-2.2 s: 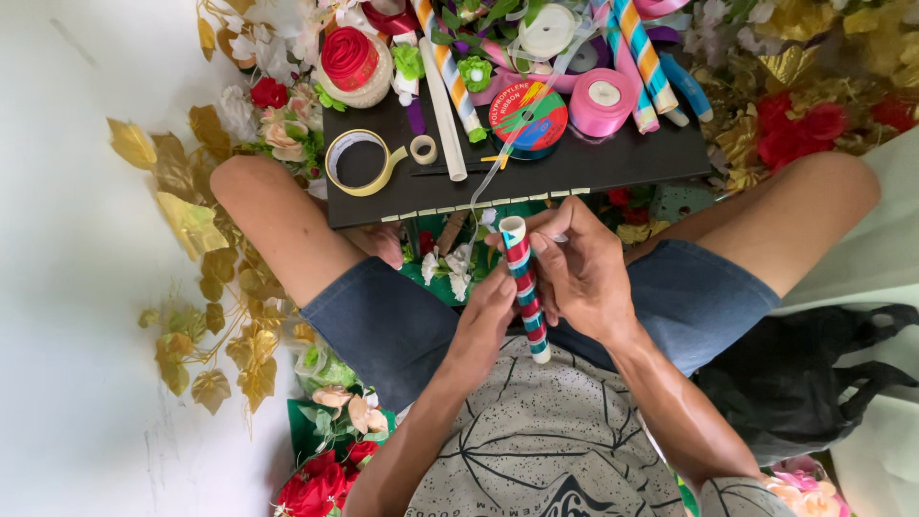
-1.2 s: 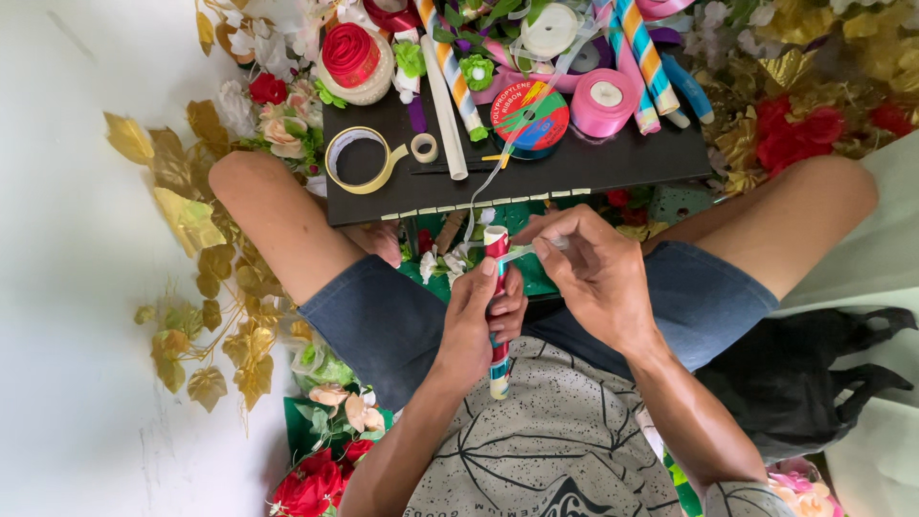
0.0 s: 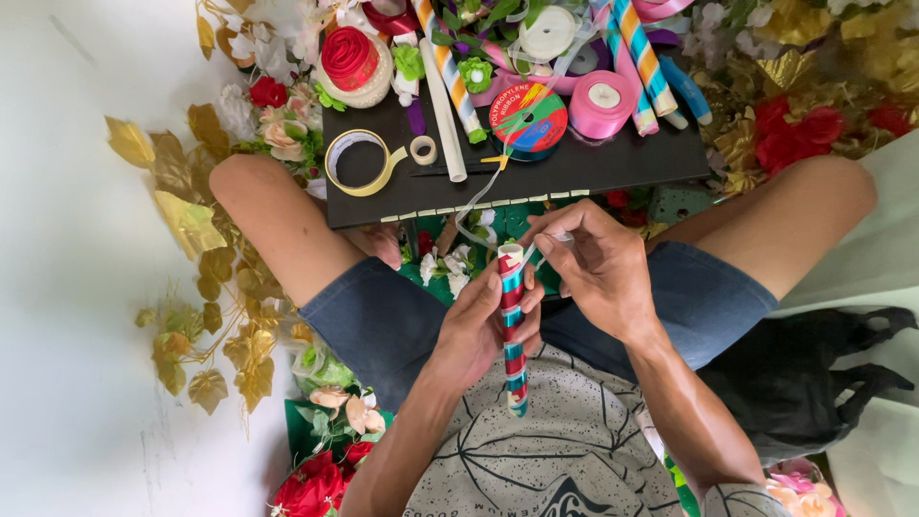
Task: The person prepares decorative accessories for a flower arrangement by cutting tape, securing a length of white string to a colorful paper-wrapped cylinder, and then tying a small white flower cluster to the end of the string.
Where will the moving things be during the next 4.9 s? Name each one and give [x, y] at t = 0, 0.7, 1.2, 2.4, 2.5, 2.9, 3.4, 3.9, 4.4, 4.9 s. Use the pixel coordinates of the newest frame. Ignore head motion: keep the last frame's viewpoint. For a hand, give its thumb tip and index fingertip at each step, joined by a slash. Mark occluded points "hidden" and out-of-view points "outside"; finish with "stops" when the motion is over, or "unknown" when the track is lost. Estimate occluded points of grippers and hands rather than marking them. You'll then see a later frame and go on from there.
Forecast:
red and teal striped tube: [514, 330] [479, 331] [429, 321] [396, 325] [396, 324] [399, 316] [402, 314] [412, 318] [425, 321] [433, 330]
thin white ribbon: [467, 230] [460, 221] [453, 212] [444, 212] [444, 210] [448, 211] [444, 211] [445, 211] stops
black and yellow craft knife: [462, 169] [462, 169] [450, 162] [498, 232] [480, 266] [448, 303] [432, 293] [442, 287] [448, 294] hidden
left hand: [498, 274]/[534, 282] [487, 278]/[507, 287] [440, 276]/[453, 294] [389, 268]/[417, 277] [388, 269]/[416, 277] [395, 276]/[414, 269] [397, 275]/[413, 259] [405, 271]/[426, 268] [418, 266]/[436, 269] [424, 262]/[446, 280]
right hand: [541, 233]/[542, 243] [507, 250]/[508, 257] [491, 163]/[472, 162] [511, 236]/[488, 247] [490, 271]/[476, 285] [454, 292]/[418, 265] [437, 293]/[402, 248] [446, 294]/[418, 257] [451, 288]/[422, 257] [484, 276]/[438, 265]

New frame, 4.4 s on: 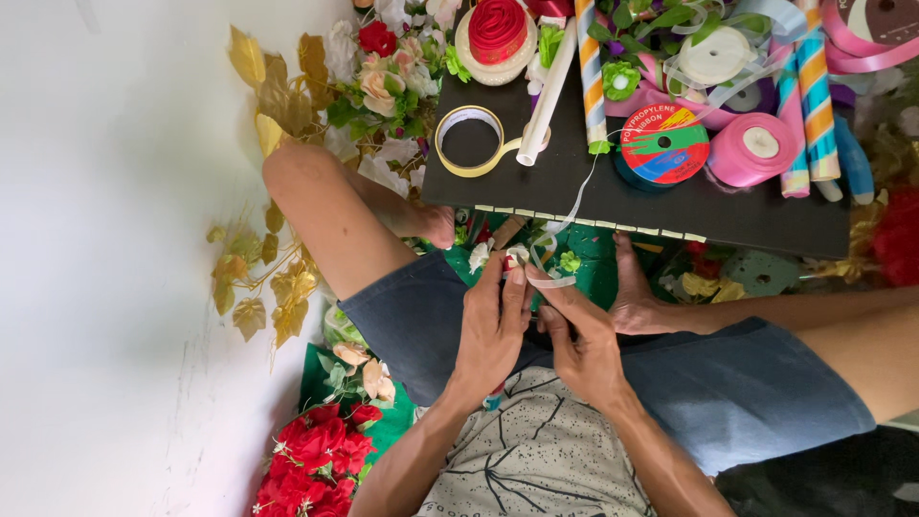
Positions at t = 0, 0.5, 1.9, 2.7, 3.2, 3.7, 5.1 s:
red and teal striped tube: [503, 330] [515, 345] [502, 349] [532, 354] [547, 353] stops
thin white ribbon: [560, 227] [566, 224] [577, 240] stops
black and yellow craft knife: [544, 314] hidden [669, 120] [659, 137] stops
small piece of tape: hidden hidden hidden [690, 240] [589, 297] [577, 302] [572, 293]
left hand: [513, 272]/[527, 279] [525, 272]/[542, 298] [515, 283]/[522, 307] [538, 282]/[558, 298] [560, 292]/[578, 303] [571, 302]/[588, 305] [562, 299]/[579, 315]
right hand: [544, 306]/[528, 268] [577, 303]/[537, 279] [676, 133]/[649, 91] [705, 240]/[696, 244] [603, 297]/[598, 301] [585, 303]/[587, 309] [587, 298]/[587, 301]

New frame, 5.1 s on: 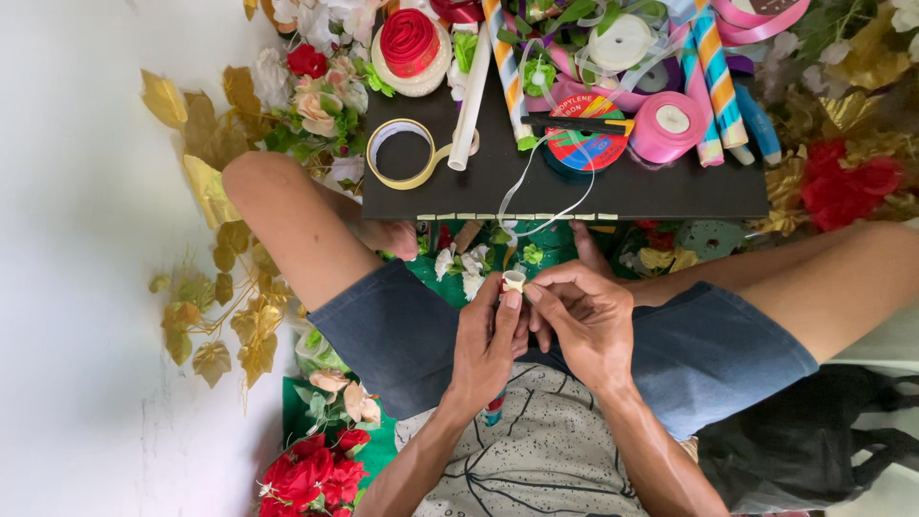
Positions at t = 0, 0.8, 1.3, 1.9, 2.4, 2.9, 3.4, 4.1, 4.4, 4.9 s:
red and teal striped tube: [503, 349] [509, 364] [506, 380] [466, 310] [460, 297] [464, 304] [493, 316] [507, 296] [474, 284] [483, 296]
thin white ribbon: [520, 234] [520, 234] [520, 234] [520, 234] [520, 234] [535, 239] [572, 302] [545, 334] [539, 336] [563, 250]
left hand: [508, 294]/[528, 306] [523, 296]/[550, 314] [519, 306]/[546, 335] [430, 259]/[461, 248] [453, 284]/[468, 265] [461, 286]/[476, 273] [507, 295]/[519, 295] [541, 273]/[539, 284] [498, 253]/[499, 271] [513, 295]/[513, 304]
right hand: [527, 289]/[527, 292] [550, 286]/[532, 264] [524, 309]/[516, 300] [482, 332]/[464, 330] [503, 318]/[502, 314] [588, 180]/[596, 177] [603, 283]/[600, 264] [557, 356]/[548, 353] [559, 361]/[552, 359] [565, 235]/[559, 218]

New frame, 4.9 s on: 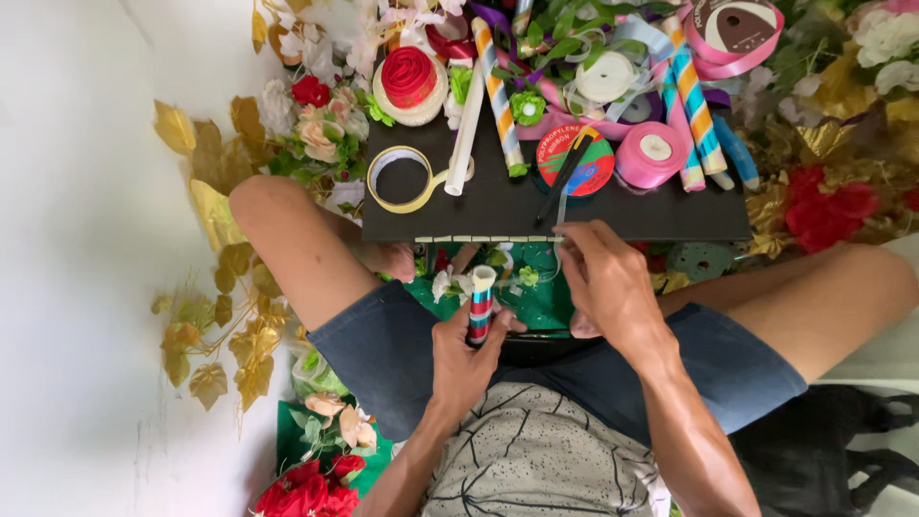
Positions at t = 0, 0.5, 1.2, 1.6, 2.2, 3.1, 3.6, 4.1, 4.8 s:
red and teal striped tube: [480, 310] [522, 347] [469, 325] [462, 336] [454, 329] [512, 300] [543, 355] [543, 354] [553, 351]
thin white ribbon: [557, 266] [533, 273] [522, 296] [523, 296] [520, 298] [533, 285] [545, 282] [545, 265] [541, 272]
left hand: [508, 309]/[509, 318] [539, 347]/[537, 334] [497, 324]/[503, 328] [492, 324]/[498, 326] [486, 314]/[488, 315] [515, 299]/[519, 289] [537, 345]/[523, 291] [521, 316]/[519, 266] [526, 313]/[531, 270]
right hand: [558, 251]/[552, 235] [519, 271]/[509, 267] [535, 284]/[525, 278] [555, 279]/[543, 276] [571, 316]/[551, 306] [511, 403]/[490, 398] [553, 347]/[551, 326] [545, 335]/[541, 330] [537, 299]/[533, 295]

